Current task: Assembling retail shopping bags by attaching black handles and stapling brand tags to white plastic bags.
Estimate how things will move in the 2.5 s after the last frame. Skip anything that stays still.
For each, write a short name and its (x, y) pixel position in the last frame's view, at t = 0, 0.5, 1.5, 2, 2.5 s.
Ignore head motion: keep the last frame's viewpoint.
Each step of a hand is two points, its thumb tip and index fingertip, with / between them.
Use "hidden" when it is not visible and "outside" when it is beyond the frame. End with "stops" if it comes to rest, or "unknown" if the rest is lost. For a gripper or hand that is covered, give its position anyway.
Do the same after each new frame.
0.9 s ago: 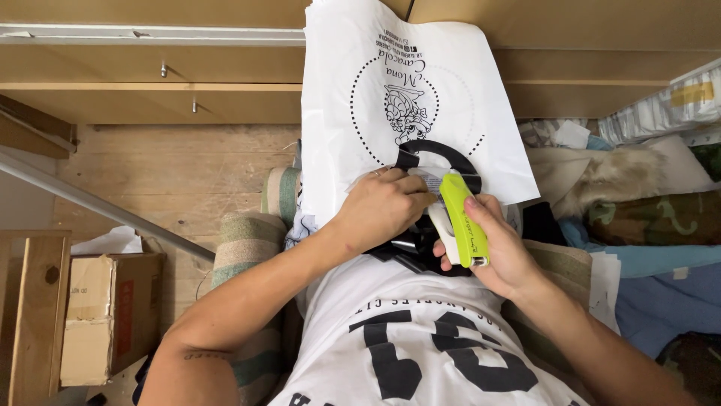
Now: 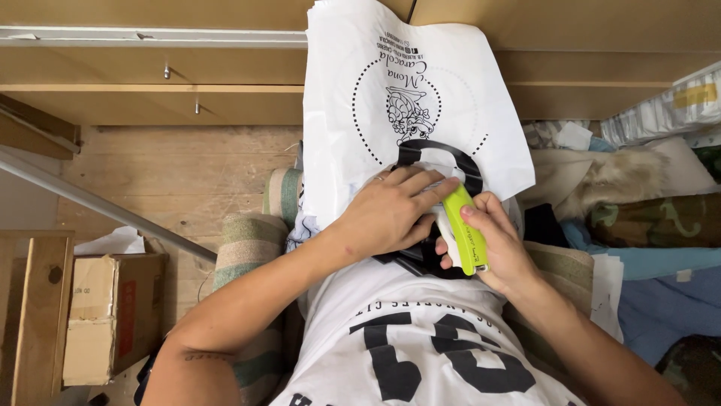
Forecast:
lime green and white stapler: (461, 228) (447, 230) (530, 301) (525, 312) (535, 340)
white printed shopping bag: (410, 115) (406, 114) (409, 118) (380, 117) (386, 140)
black ribbon handle loop: (440, 155) (442, 157) (434, 191) (444, 203) (425, 295)
left hand: (432, 217)/(456, 180) (429, 212)/(441, 192) (349, 208)/(365, 193) (374, 201)/(398, 184) (405, 283)/(433, 256)
right hand: (464, 206)/(468, 213) (448, 207)/(452, 216) (508, 300)/(532, 258) (501, 304)/(518, 297) (495, 211)/(493, 205)

